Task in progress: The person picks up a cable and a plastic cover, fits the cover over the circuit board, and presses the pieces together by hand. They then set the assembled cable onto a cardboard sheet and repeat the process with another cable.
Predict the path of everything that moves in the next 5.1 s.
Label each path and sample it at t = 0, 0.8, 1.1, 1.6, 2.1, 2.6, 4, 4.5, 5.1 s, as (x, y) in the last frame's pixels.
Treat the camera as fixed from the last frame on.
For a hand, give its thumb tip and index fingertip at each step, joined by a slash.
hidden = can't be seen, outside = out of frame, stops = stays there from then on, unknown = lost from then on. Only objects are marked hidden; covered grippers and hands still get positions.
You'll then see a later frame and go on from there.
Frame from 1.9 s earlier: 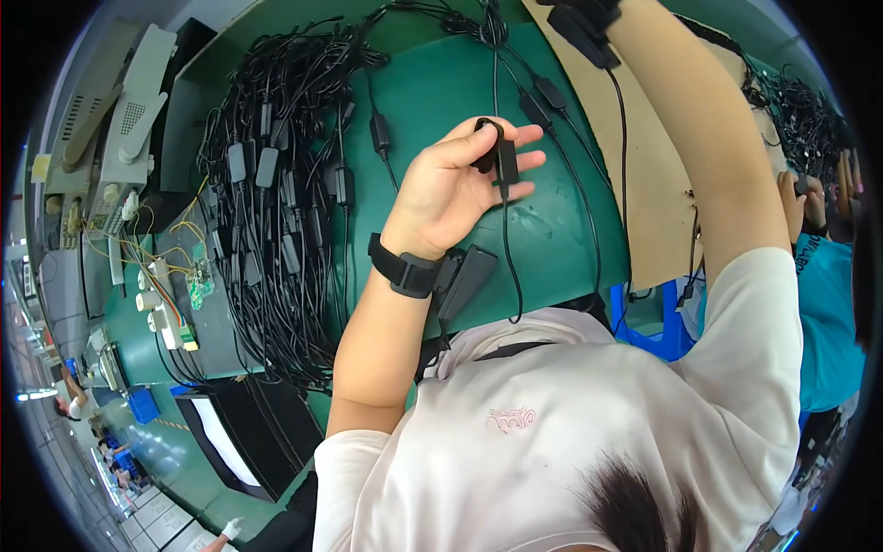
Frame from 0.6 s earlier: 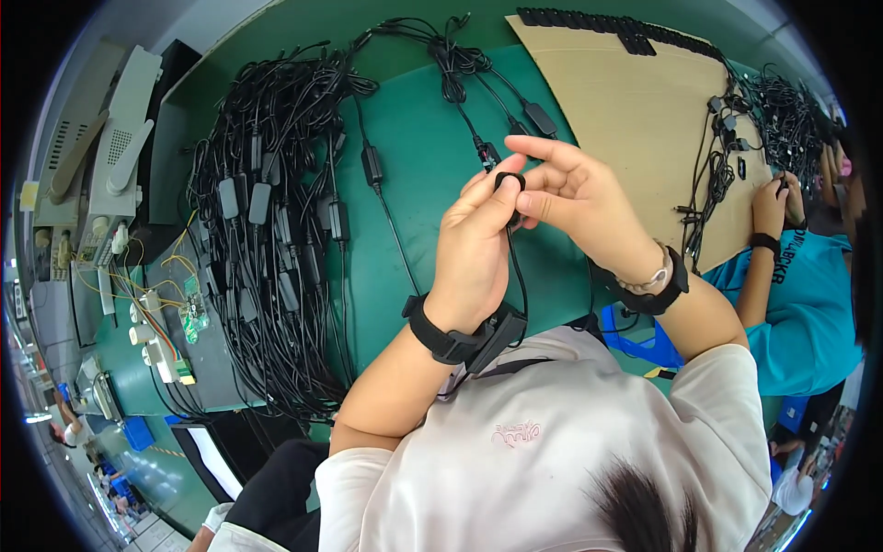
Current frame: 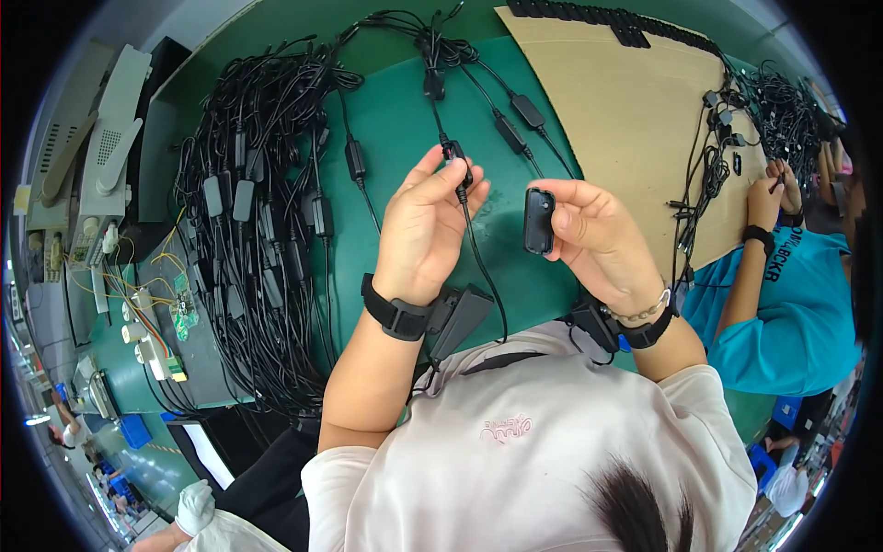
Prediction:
black cable with inline circuit board module: (457, 166) (446, 171) (457, 174) (487, 175) stops
black plastic cover: (538, 221) (573, 217) (582, 224) (514, 171) (504, 171) (503, 176) stops
left hand: (452, 161)/(445, 146) (463, 166)/(455, 144) (439, 155)/(458, 141) (472, 167)/(483, 145) (485, 179)/(493, 149) (485, 182)/(486, 149) (485, 173)/(486, 155) (481, 174)/(491, 166) (478, 168)/(493, 159)
right hand: (558, 212)/(533, 187) (613, 214)/(584, 200) (622, 220)/(590, 204) (521, 183)/(521, 150) (503, 190)/(508, 157) (505, 202)/(508, 166) (506, 198)/(501, 161) (505, 194)/(499, 166) (507, 178)/(499, 160)

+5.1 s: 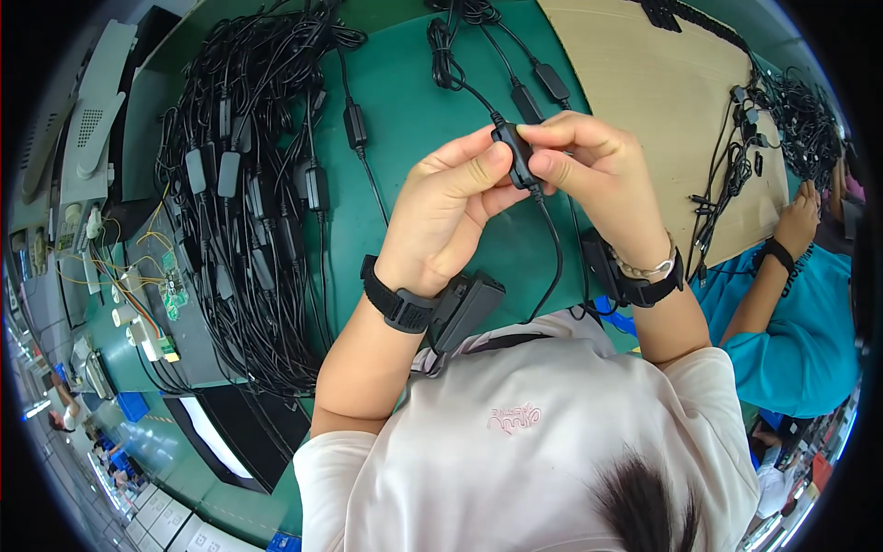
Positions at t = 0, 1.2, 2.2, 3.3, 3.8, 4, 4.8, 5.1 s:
black cable with inline circuit board module: (513, 155) (517, 156) (508, 149) (514, 179) (529, 210) (544, 221) (470, 290) (243, 138)
black plastic cover: (520, 153) (521, 155) (513, 147) (519, 179) (532, 213) (548, 230) (452, 268) (243, 138)
left hand: (501, 143)/(516, 133) (530, 173)/(513, 143) (501, 153)/(499, 116) (506, 144)/(519, 162) (545, 176)/(542, 188) (563, 192)/(564, 208) (405, 296)/(494, 257) (332, 418)/(335, 335)
right hand: (533, 157)/(523, 135) (530, 174)/(539, 152) (532, 184)/(532, 141) (541, 189)/(543, 177) (543, 82)/(523, 90) (488, 59)/(477, 76) unknown

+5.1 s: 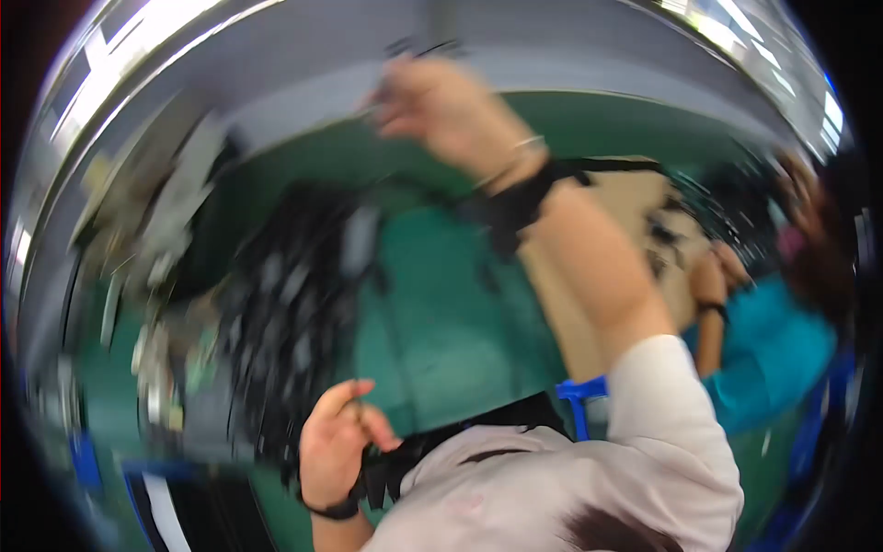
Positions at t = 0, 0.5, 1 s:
black cable with inline circuit board module: (359, 241) (288, 293) hidden
black plastic cover: (359, 241) (288, 293) hidden
left hand: (352, 424)/(362, 377) (295, 436)/(271, 414) (307, 502)/(288, 455)
right hand: (386, 72)/(378, 92) (292, 171)/(296, 178) (426, 76)/(416, 93)

